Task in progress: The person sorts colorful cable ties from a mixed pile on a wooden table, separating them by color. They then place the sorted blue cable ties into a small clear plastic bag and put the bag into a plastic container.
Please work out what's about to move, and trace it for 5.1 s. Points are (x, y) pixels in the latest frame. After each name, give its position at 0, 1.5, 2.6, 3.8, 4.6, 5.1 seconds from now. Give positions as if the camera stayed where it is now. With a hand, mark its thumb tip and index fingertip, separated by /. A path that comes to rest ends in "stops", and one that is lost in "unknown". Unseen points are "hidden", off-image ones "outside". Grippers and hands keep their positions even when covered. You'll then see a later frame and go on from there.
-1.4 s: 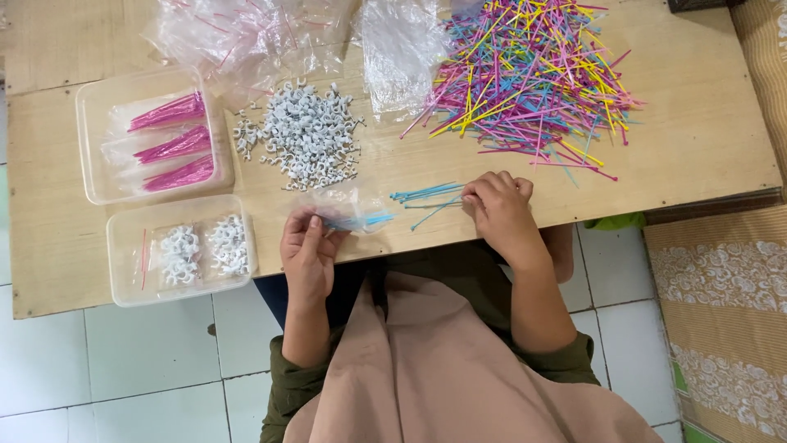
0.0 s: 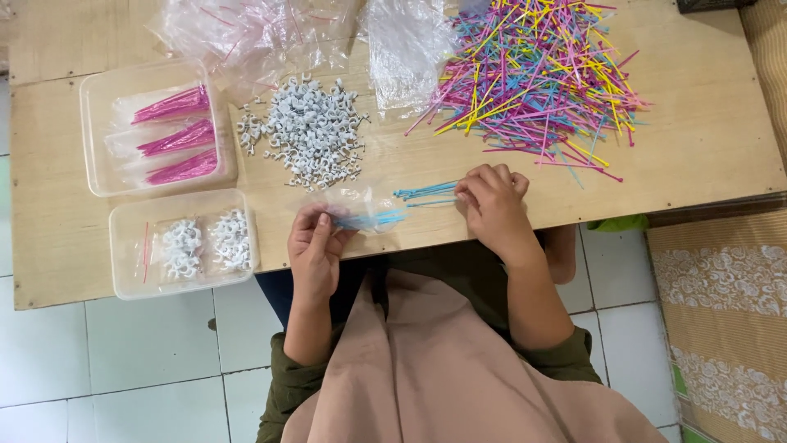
small clear bag of blue cable ties: (359, 214) (362, 217) (369, 221) (378, 208) (382, 208) (378, 202)
left hand: (323, 219)/(324, 211) (322, 222)/(325, 215) (333, 224)/(337, 217) (342, 213)/(345, 206) (347, 210)/(353, 202) (344, 205)/(346, 198)
right hand: (456, 196)/(458, 195) (484, 192)/(482, 197) (447, 189)/(451, 190) (476, 180)/(478, 184) (466, 185)/(470, 181) (463, 189)/(463, 192)

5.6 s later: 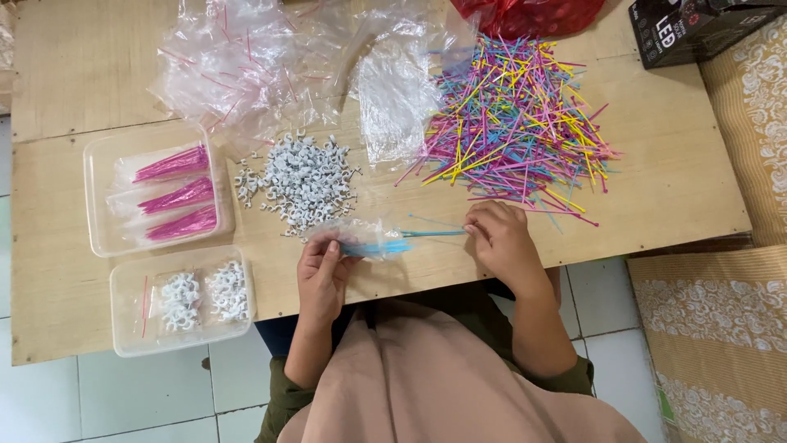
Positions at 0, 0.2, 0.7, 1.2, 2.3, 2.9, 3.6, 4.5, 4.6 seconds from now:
small clear bag of blue cable ties: (366, 242) (366, 241) (389, 251) (365, 248) (390, 250) (362, 249) (388, 257) (358, 252) (360, 253)
left hand: (334, 246)/(335, 237) (333, 244)/(335, 236) (357, 250)/(364, 242) (333, 250)/(336, 241) (354, 249)/(362, 241) (328, 253)/(332, 246) (357, 255)/(364, 249) (323, 256)/(327, 248) (325, 256)/(329, 249)
right hand: (465, 227)/(465, 228) (481, 221)/(482, 229) (429, 250)/(429, 252) (453, 236)/(453, 235) (423, 240)/(421, 239) (454, 232)/(456, 233) (411, 253)/(410, 260) (443, 225)/(445, 231) (452, 222)/(452, 227)

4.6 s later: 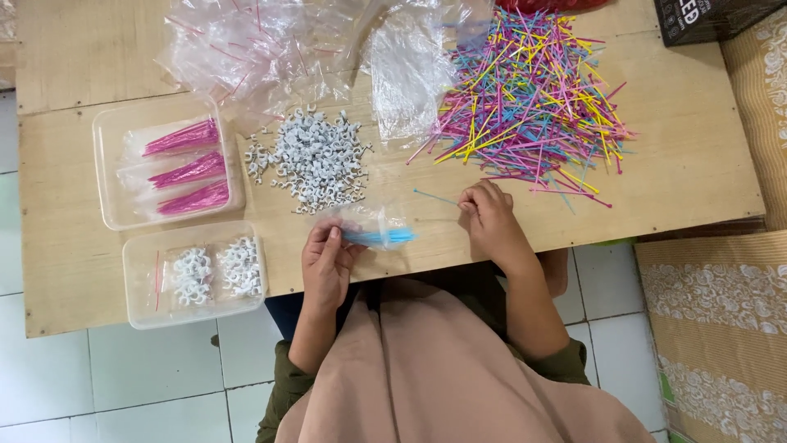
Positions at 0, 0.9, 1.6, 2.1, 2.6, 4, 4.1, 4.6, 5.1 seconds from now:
small clear bag of blue cable ties: (369, 230) (395, 230) (404, 235) (412, 245) (399, 225) (399, 234) (399, 235) (397, 234) (423, 232)
left hand: (334, 233)/(338, 225) (359, 238)/(357, 230) (387, 239)/(380, 233) (369, 237)/(385, 239) (354, 232)/(376, 220) (394, 249)/(387, 231) (392, 249)/(384, 231) (385, 248)/(377, 233) (400, 243)/(395, 230)
right hand: (463, 201)/(462, 205) (419, 276)/(435, 183) (437, 219)/(450, 214) (424, 209)/(421, 216) (421, 232)/(430, 193) (437, 217)/(450, 182) (424, 245)/(439, 180) (444, 221)/(451, 188) (424, 233)/(402, 219)

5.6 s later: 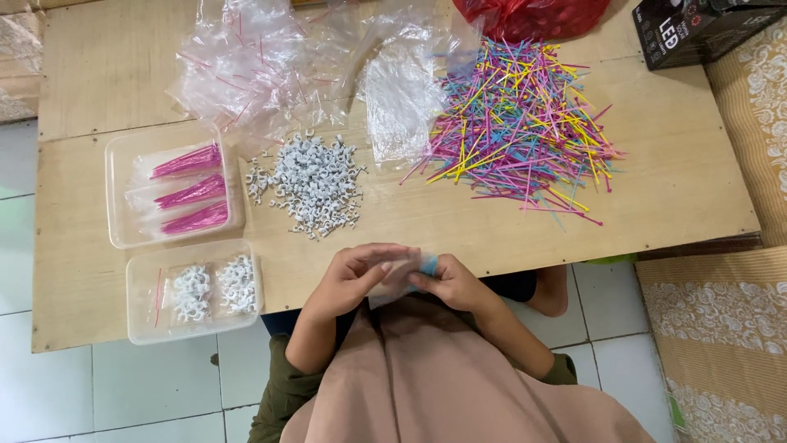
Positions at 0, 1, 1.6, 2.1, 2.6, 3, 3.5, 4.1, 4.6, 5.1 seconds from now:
small clear bag of blue cable ties: (406, 271) (404, 240) (386, 247) (385, 243) (399, 242) (395, 244) (354, 256) (197, 231) (212, 215) (191, 214)
left hand: (388, 264)/(405, 249) (385, 218)/(403, 203) (357, 225)/(371, 189) (396, 238)/(382, 191) (413, 247)/(413, 209) (407, 243)/(408, 213) (368, 255)/(359, 224) (155, 241)/(132, 224) (181, 227)/(149, 195) (188, 241)/(153, 214)
right hand: (417, 277)/(402, 275) (390, 271)/(391, 269) (417, 266)/(397, 240) (393, 281)/(398, 254) (395, 272)/(398, 256) (403, 266)/(397, 265) (378, 258)/(375, 258) (241, 213)/(240, 206) (236, 199)/(235, 193) (227, 196)/(225, 182)

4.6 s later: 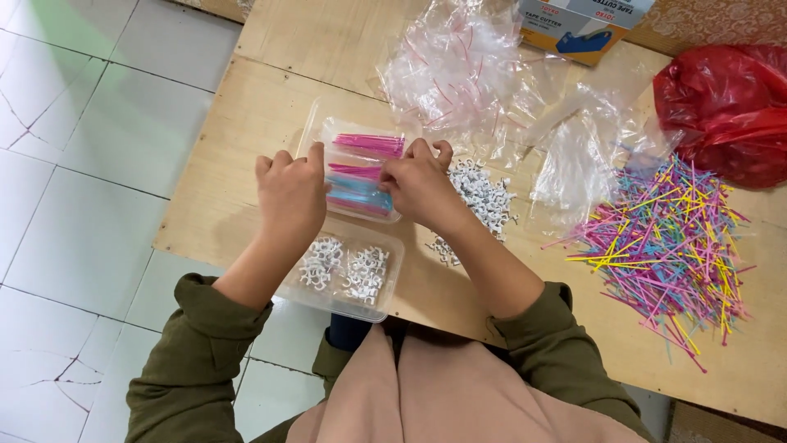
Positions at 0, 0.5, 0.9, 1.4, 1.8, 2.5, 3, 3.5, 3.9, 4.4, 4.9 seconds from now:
left hand: (323, 189)/(318, 149) (343, 212)/(334, 176) (456, 288)/(455, 255) (551, 304)/(554, 276) (606, 288)/(616, 262) (608, 292)/(637, 249) (580, 281)/(600, 247) (525, 268)/(528, 237) (532, 310)/(532, 296) (562, 287)/(570, 278) (591, 249)/(602, 219)
right hand: (382, 188)/(385, 183) (387, 186)/(389, 171) (464, 246)/(466, 225) (560, 294)/(563, 280) (651, 279)/(654, 273) (638, 266)/(640, 261) (650, 268)/(652, 267) (583, 267)/(579, 258) (625, 301)/(625, 296) (586, 307)/(589, 297) (619, 292)/(621, 289)

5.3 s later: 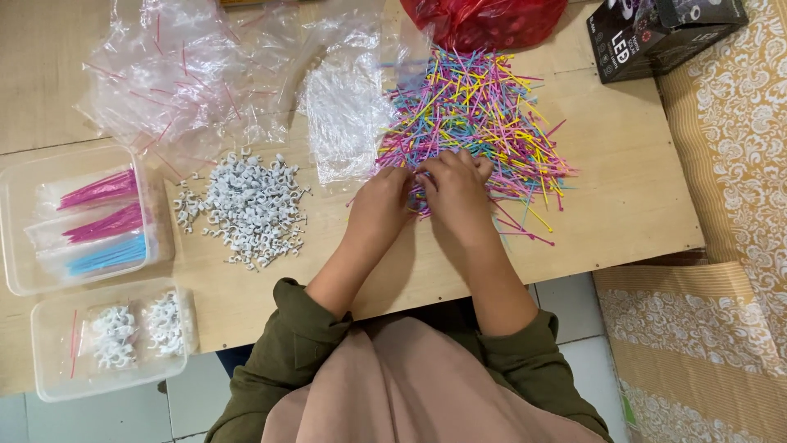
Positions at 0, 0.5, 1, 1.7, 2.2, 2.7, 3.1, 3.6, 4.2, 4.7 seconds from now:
single blue cable tie: hidden hidden (397, 185) (396, 261) (394, 271) stops
single blue cable tie: hidden hidden hidden hidden hidden (376, 215) (375, 246) (401, 263) stops
single blue cable tie: hidden hidden hidden hidden hidden hidden hidden hidden (389, 212) (400, 266)
left hand: (413, 209)/(411, 182) (372, 196)/(374, 183) (368, 196)/(366, 188) (378, 262)/(380, 259) (373, 242)/(372, 233) (358, 221)/(358, 215) (351, 255)/(353, 253) (384, 256)/(382, 250) (368, 214)/(365, 210) (377, 267)/(380, 264)
right hand: (418, 180)/(417, 172) (417, 179)/(416, 171) (417, 168)/(422, 165) (415, 262)/(414, 254) (412, 238)/(414, 233) (391, 207)/(387, 200) (386, 246)/(384, 225) (416, 249)/(413, 246) (405, 210)/(401, 197) (408, 249)/(408, 247)

